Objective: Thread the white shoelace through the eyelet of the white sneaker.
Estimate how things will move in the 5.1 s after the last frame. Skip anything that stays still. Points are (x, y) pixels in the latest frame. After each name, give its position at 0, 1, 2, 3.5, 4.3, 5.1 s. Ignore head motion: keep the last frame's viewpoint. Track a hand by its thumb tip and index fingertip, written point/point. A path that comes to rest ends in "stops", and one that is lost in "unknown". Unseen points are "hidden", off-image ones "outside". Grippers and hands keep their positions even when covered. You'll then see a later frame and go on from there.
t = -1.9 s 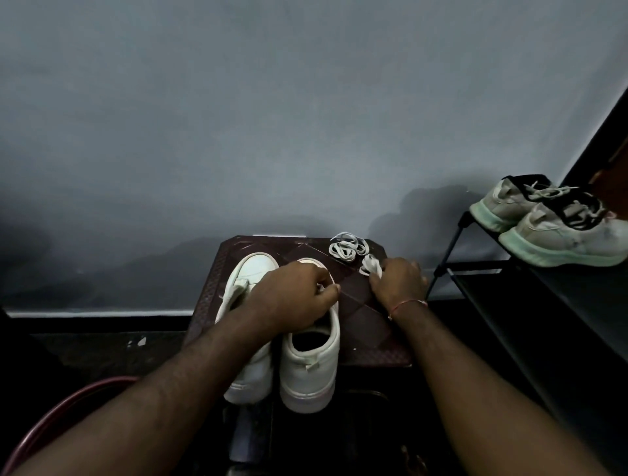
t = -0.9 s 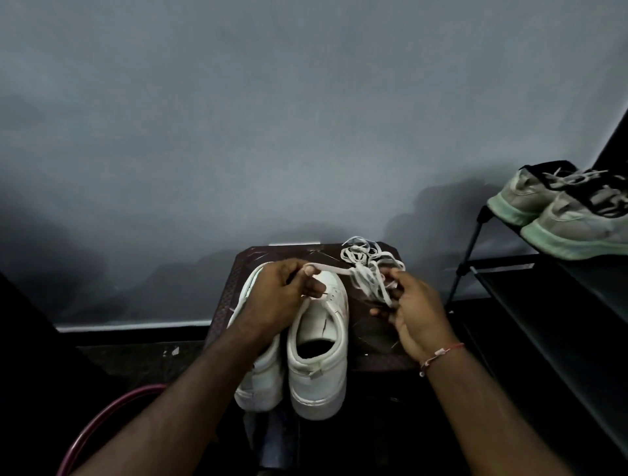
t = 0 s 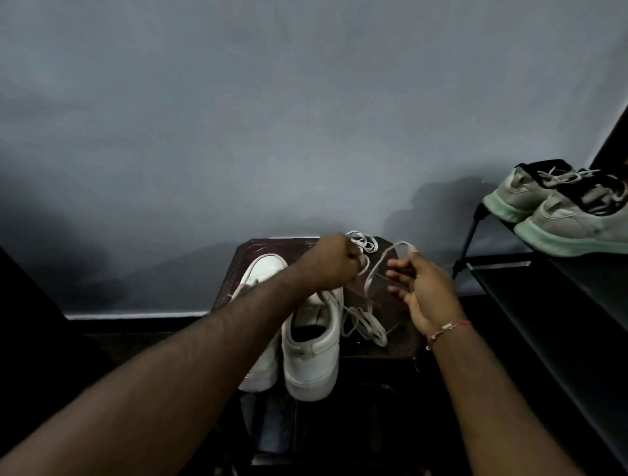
white sneaker: (312, 332) (313, 326) (313, 330) (315, 329) (319, 330) (328, 337)
white shoelace: (366, 319) (362, 316) (367, 321) (331, 282) (378, 310) (400, 293)
left hand: (359, 258)/(348, 271) (316, 279)/(321, 284) (318, 278)/(321, 282) (267, 212)/(273, 215) (325, 285)/(301, 284) (308, 285)/(310, 290)
right hand: (407, 248)/(398, 262) (353, 275)/(352, 280) (340, 279)/(339, 282) (310, 292)/(320, 275) (414, 212)/(420, 210) (338, 283)/(334, 288)

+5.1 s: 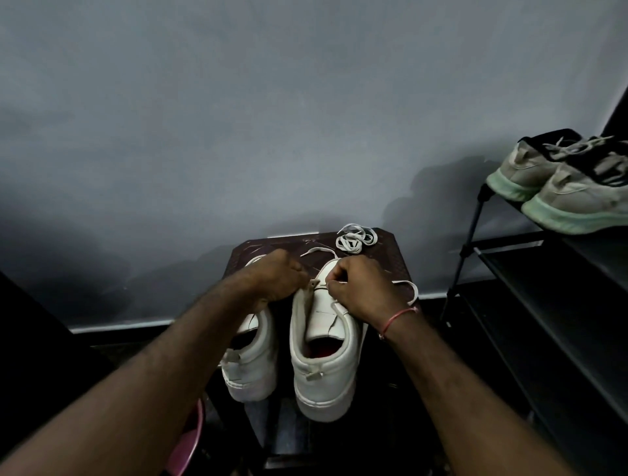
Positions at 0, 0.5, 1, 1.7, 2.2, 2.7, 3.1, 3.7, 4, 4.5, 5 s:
white shoelace: (400, 288) (400, 287) (331, 280) (325, 272) (313, 272) (326, 278) (311, 261) (327, 250) (311, 270) (372, 298) (304, 275)
left hand: (303, 285)/(305, 291) (303, 281)/(312, 287) (315, 283)/(313, 283) (309, 286)/(308, 283) (290, 230)/(294, 229) (311, 280)/(307, 282) (288, 190)/(297, 206) (320, 232)/(322, 247) (318, 172)/(318, 188) (297, 232)/(289, 244) (292, 237)/(287, 243)
right hand: (334, 281)/(331, 286) (321, 283)/(320, 288) (322, 285)/(320, 279) (323, 287)/(321, 281) (320, 288)/(319, 280) (320, 291)/(320, 284) (320, 292)/(320, 285) (323, 292)/(322, 285) (321, 290)/(320, 285) (330, 247)/(336, 252) (312, 242)/(320, 236)

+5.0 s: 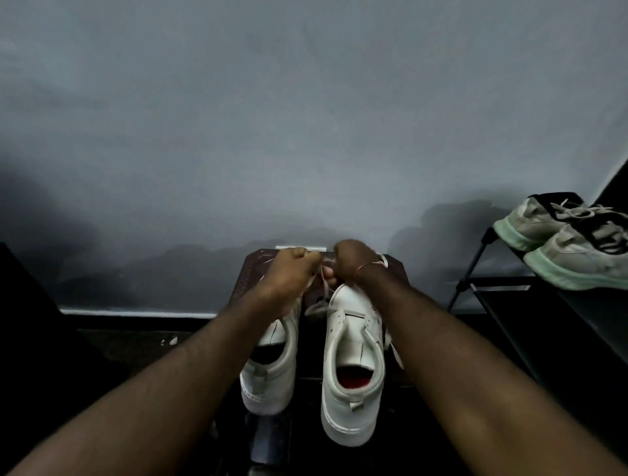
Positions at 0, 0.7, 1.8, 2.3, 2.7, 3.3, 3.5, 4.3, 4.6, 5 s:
white shoelace: (322, 294) (350, 311) (406, 163) outside outside outside outside (398, 46) (418, 172) (400, 275)
left hand: (320, 259)/(319, 266) (336, 304)/(326, 303) outside outside outside outside outside outside outside (316, 100)/(316, 109)
right hand: (329, 261)/(336, 256) (356, 317)/(359, 319) outside outside outside outside outside outside (445, 114)/(424, 121) (421, 172)/(410, 186)

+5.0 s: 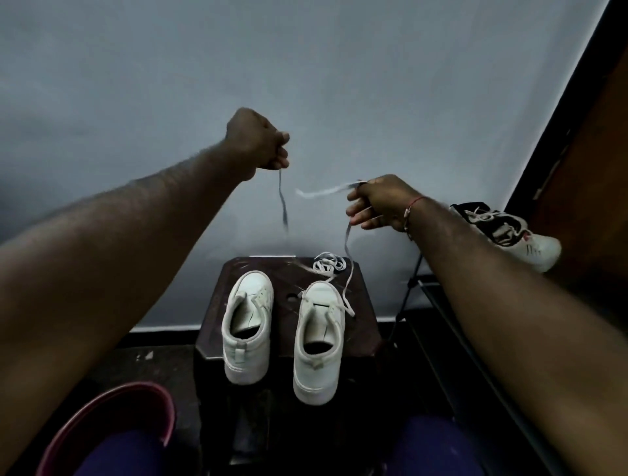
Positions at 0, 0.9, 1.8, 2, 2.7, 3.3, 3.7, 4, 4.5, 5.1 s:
white shoelace: (345, 265) (341, 292) (314, 298) (314, 301) (315, 315) (320, 315) (308, 313) (306, 316) (305, 318) (316, 316)
left hand: (278, 139)/(278, 147) (268, 227)/(269, 209) (313, 349)/(314, 327) (315, 358)/(315, 332) (314, 370)/(314, 339) (318, 368)/(315, 350) (318, 363)/(319, 343) (318, 368)/(319, 345) (313, 363)/(310, 323) (314, 359)/(319, 325)
right hand: (357, 189)/(350, 200) (351, 241)/(350, 242) (338, 301)/(343, 289) (327, 315)/(331, 286) (355, 299)/(350, 300) (346, 318)/(344, 284) (317, 318)/(320, 311) (314, 325)/(313, 314) (317, 326)/(303, 310) (319, 333)/(318, 326)

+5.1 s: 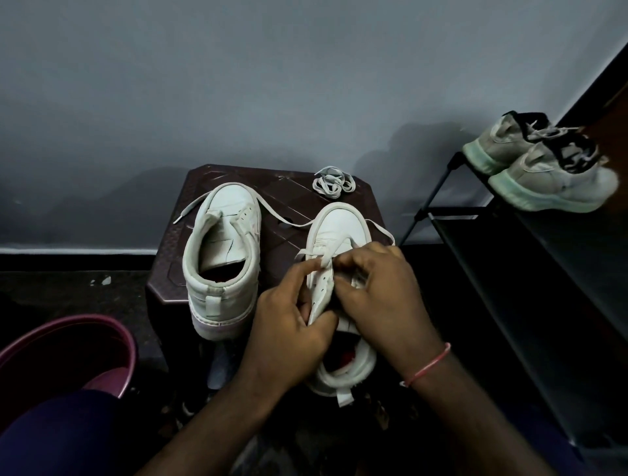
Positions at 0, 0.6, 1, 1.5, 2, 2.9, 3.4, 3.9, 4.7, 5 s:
white sneaker: (338, 296) (335, 294) (342, 295) (342, 296) (346, 298) (348, 302) (341, 298) (351, 295) stops
white shoelace: (328, 250) (323, 249) (343, 257) (335, 252) (341, 251) (346, 248) (338, 245) (362, 258) stops
left hand: (328, 313)/(335, 264) (313, 301)/(315, 244) (324, 298)/(325, 259) (346, 281)/(333, 234) (324, 278)/(323, 222) (363, 255)/(361, 236) (316, 216)/(319, 219) (364, 272)/(358, 272) (366, 272)/(354, 272) (363, 270)/(352, 274)
right hand: (332, 275)/(329, 265) (337, 265)/(343, 270) (410, 230)/(413, 235) (338, 268)/(342, 267) (367, 254)/(368, 250) (359, 234)/(362, 230) (343, 296)/(357, 256) (372, 282)/(360, 261) (379, 287)/(367, 268) (373, 293)/(360, 270)

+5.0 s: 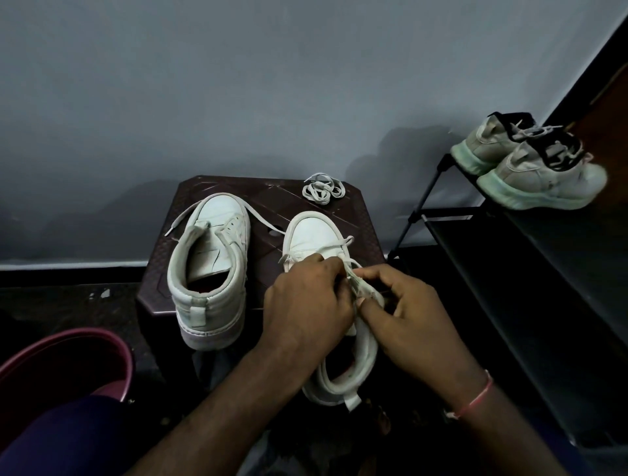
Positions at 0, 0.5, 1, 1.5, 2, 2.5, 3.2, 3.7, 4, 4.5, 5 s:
white shoelace: (345, 263) (344, 258) (349, 265) (353, 266) (333, 263) (349, 268) (339, 264) (363, 262) (344, 268) (352, 273) (336, 266)
left hand: (348, 276)/(337, 280) (357, 290)/(345, 277) (330, 293)/(340, 259) (313, 279)/(316, 251) (308, 291)/(309, 240) (297, 289)/(305, 234) (302, 287)/(309, 237) (302, 281)/(307, 241) (309, 279)/(314, 246) (304, 282)/(317, 255) (317, 277)/(322, 255)
right hand: (358, 298)/(345, 276) (352, 271)/(349, 274) (367, 273)/(356, 259) (442, 225)/(447, 222) (351, 279)/(349, 279) (418, 261)/(405, 254) (359, 274)/(352, 275) (418, 242)/(417, 247) (378, 241)/(387, 262) (422, 209)/(440, 218) (349, 283)/(359, 289)

